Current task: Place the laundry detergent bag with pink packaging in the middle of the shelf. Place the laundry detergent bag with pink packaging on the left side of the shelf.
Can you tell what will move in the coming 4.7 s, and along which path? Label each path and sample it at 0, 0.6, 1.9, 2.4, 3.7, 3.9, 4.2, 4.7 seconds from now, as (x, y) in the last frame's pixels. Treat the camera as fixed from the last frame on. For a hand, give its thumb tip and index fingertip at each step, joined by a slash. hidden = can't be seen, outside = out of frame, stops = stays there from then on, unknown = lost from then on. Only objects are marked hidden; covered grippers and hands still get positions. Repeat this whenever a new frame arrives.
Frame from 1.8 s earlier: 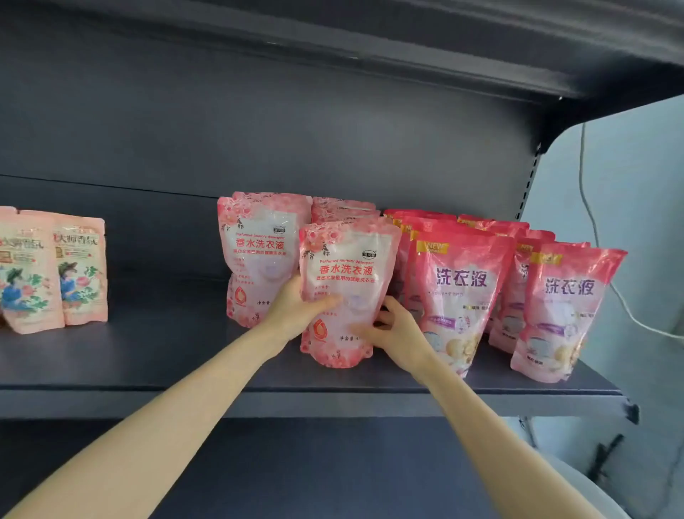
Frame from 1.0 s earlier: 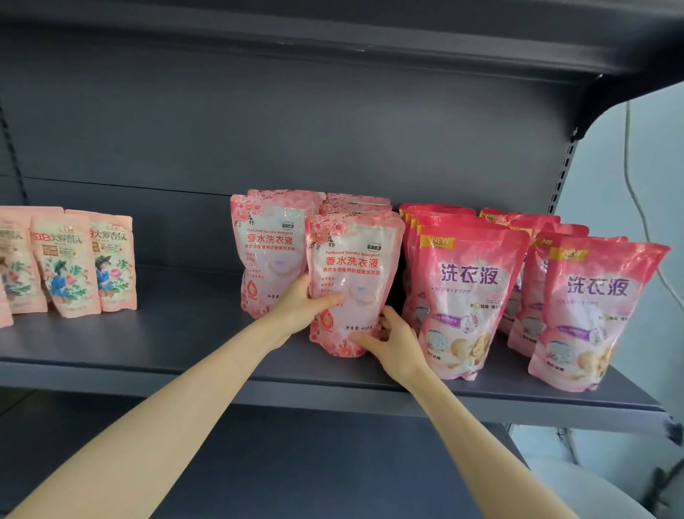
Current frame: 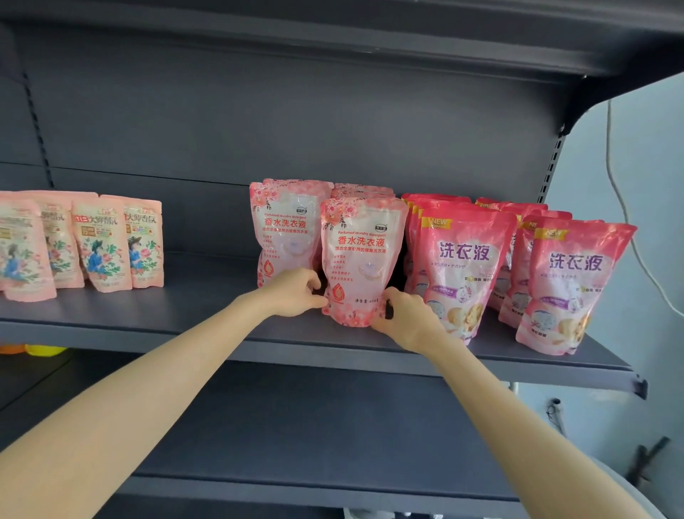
pink floral perfume detergent pouch: (360, 260) (254, 250) stops
peach-pink illustrated detergent pouch: (144, 243) (144, 243) (153, 244) (217, 237) (236, 225) (236, 225) (229, 220) (214, 192)
peach-pink illustrated detergent pouch: (104, 245) (104, 245) (95, 241) (167, 232) (190, 228) (193, 228) (201, 230) (218, 229)
left hand: (330, 298)/(321, 284) (134, 239)/(144, 217) (119, 214)/(104, 205) (185, 207)/(184, 195) (193, 243)/(183, 228) (193, 246)/(186, 231) (197, 248)/(190, 235) (205, 247)/(204, 241)
right hand: (371, 317)/(383, 302) (204, 243)/(217, 221) (147, 216)/(156, 214) (218, 214)/(222, 209) (234, 237)/(243, 224) (232, 237)/(244, 227) (230, 219)/(237, 224) (224, 239)/(236, 236)

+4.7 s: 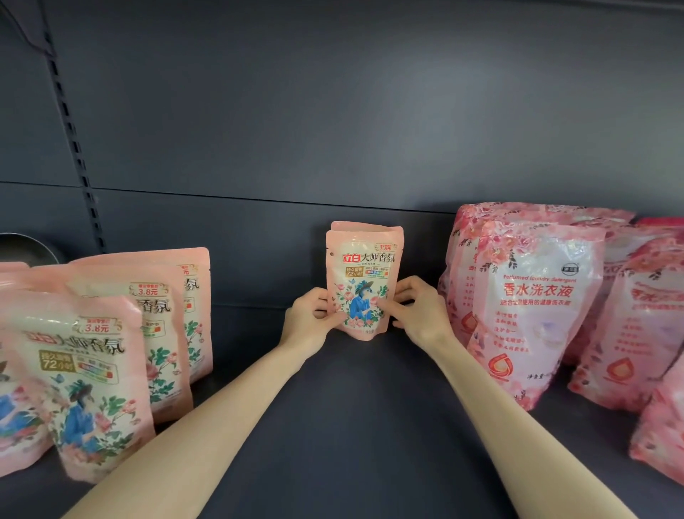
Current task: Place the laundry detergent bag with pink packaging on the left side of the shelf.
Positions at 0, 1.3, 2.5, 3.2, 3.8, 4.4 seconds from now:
peach-pink illustrated detergent pouch: (363, 282) (362, 249) stops
peach-pink illustrated detergent pouch: (83, 385) (83, 385) (205, 405) (362, 318) (366, 306) (366, 283)
left hand: (345, 311)/(337, 299) (198, 280)/(212, 215) (202, 435)/(187, 405) (342, 343)/(332, 320) (348, 330)/(339, 310) (314, 348)/(313, 318)
right hand: (374, 298)/(390, 292) (269, 300)/(286, 256) (233, 408)/(252, 363) (374, 330)/(389, 298) (379, 318)/(393, 290) (375, 341)/(385, 313)

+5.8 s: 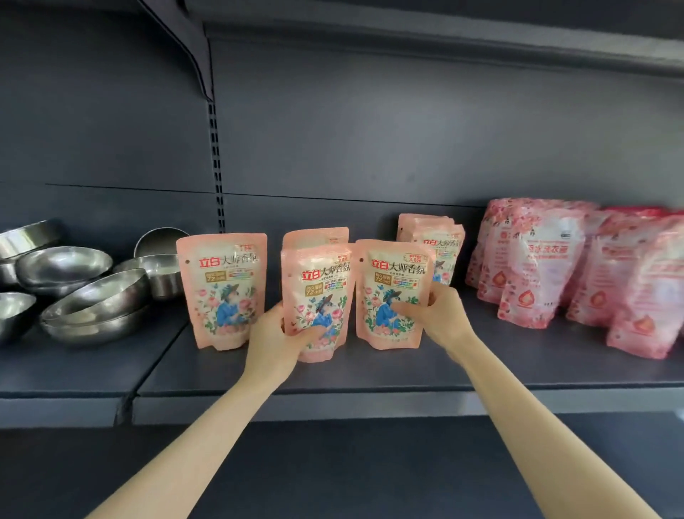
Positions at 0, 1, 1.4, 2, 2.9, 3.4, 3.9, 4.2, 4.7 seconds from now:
peach-pink illustrated detergent pouch: (392, 294) (441, 275) (461, 267) (430, 256) stops
peach-pink illustrated detergent pouch: (318, 302) (409, 287) (434, 286) (450, 284) stops
peach-pink illustrated detergent pouch: (224, 290) (224, 290) (224, 290) (224, 290) (224, 290) (224, 290) (225, 289) (236, 289) (257, 286)
peach-pink illustrated detergent pouch: (317, 237) (317, 237) (317, 237) (317, 237) (317, 237) (317, 237) (308, 278) (311, 278) (331, 279)
left hand: (325, 325)/(311, 301) (411, 313)/(398, 285) (435, 313)/(426, 286) (442, 312)/(429, 295) (406, 325)/(396, 302) (253, 323)/(247, 298) (239, 326)/(179, 264) (235, 317)/(206, 278) (254, 317)/(246, 292)
right hand: (393, 305)/(397, 290) (447, 299)/(448, 277) (472, 281)/(473, 283) (461, 308)/(463, 299) (458, 322)/(448, 302) (327, 316)/(328, 297) (305, 308)/(328, 282) (301, 301)/(332, 272) (322, 301)/(337, 283)

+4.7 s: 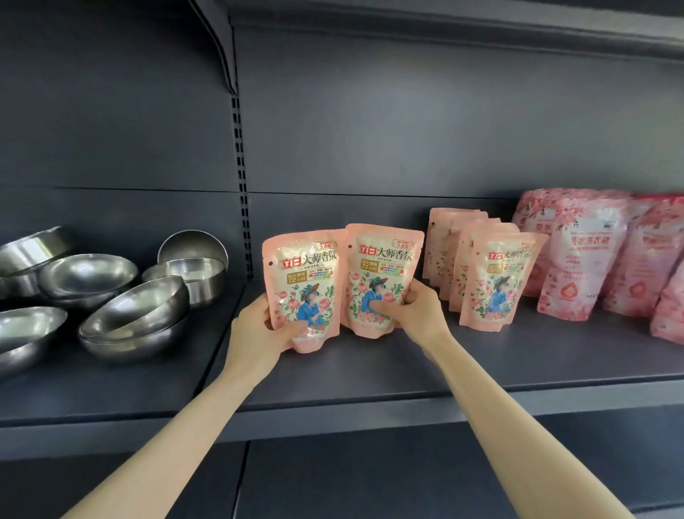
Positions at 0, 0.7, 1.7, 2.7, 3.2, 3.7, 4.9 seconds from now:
peach-pink illustrated detergent pouch: (306, 290) (486, 295) (514, 297) (523, 246) stops
peach-pink illustrated detergent pouch: (379, 280) (566, 294) (544, 307) (522, 307) (519, 306) (515, 305) (521, 307)
left hand: (306, 324)/(295, 297) (493, 325)/(474, 298) (538, 342)/(518, 325) (530, 344)/(500, 291) (526, 345)/(498, 325) (522, 343)/(492, 318) (521, 326)/(489, 299)
right hand: (370, 303)/(382, 284) (569, 322)/(568, 297) (558, 334)/(553, 306) (532, 334)/(527, 292) (539, 339)/(527, 300) (538, 337)/(529, 300) (548, 328)/(550, 293)

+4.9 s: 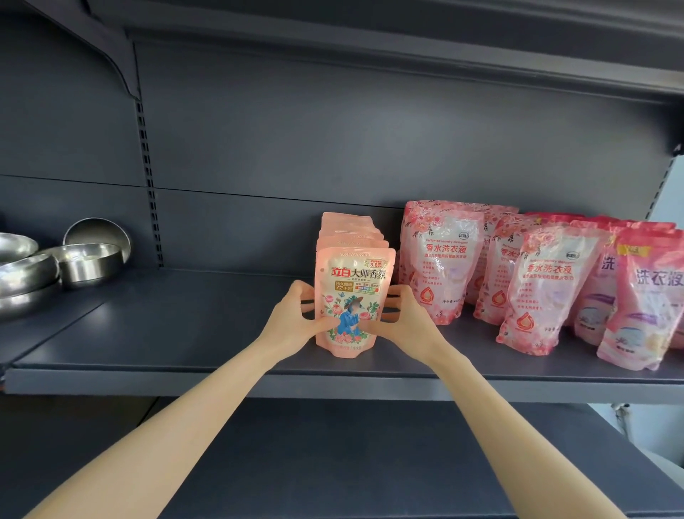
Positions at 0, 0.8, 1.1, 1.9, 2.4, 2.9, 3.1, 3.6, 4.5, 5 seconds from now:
peach-pink illustrated detergent pouch: (353, 242) (353, 242) (353, 242) (353, 242) (353, 242) (353, 242) (353, 242) (353, 242) (353, 242) (338, 267)
peach-pink illustrated detergent pouch: (353, 247) (353, 247) (353, 247) (342, 285) (289, 257) (280, 239) (286, 241) (278, 241) (271, 239) (270, 211)
peach-pink illustrated detergent pouch: (351, 302) (356, 300) (356, 299) (265, 281) (236, 235) (261, 231) (267, 235) (266, 234) (278, 208) (278, 208)
left hand: (338, 317)/(319, 292) (348, 262)/(324, 225) (341, 256)/(336, 255) (251, 230)/(244, 235) (241, 202)/(242, 199) (273, 204)/(275, 207) (283, 210)/(284, 213) (287, 211)/(286, 215) (283, 199)/(285, 197) (323, 221)/(321, 224)
right hand: (361, 321)/(380, 291) (363, 281)/(384, 238) (365, 265)/(369, 243) (343, 247)/(343, 248) (297, 227)/(295, 225) (292, 219)/(289, 214) (297, 224)/(296, 217) (293, 225)/(290, 218) (297, 217)/(296, 209) (336, 217)/(341, 218)

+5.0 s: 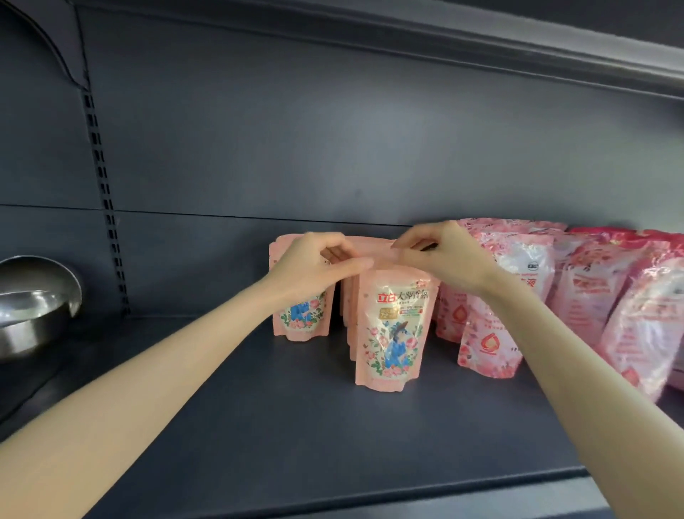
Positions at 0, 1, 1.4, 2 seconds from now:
peach-pink illustrated detergent pouch: (393, 324) (301, 313) (310, 308) (309, 311)
left hand: (369, 261)/(363, 262) (293, 325)/(293, 299) (303, 336)/(301, 308) (304, 338)/(303, 311)
right hand: (385, 254)/(391, 254) (311, 266)/(305, 263) (326, 272)/(320, 260) (326, 274)/(321, 261)

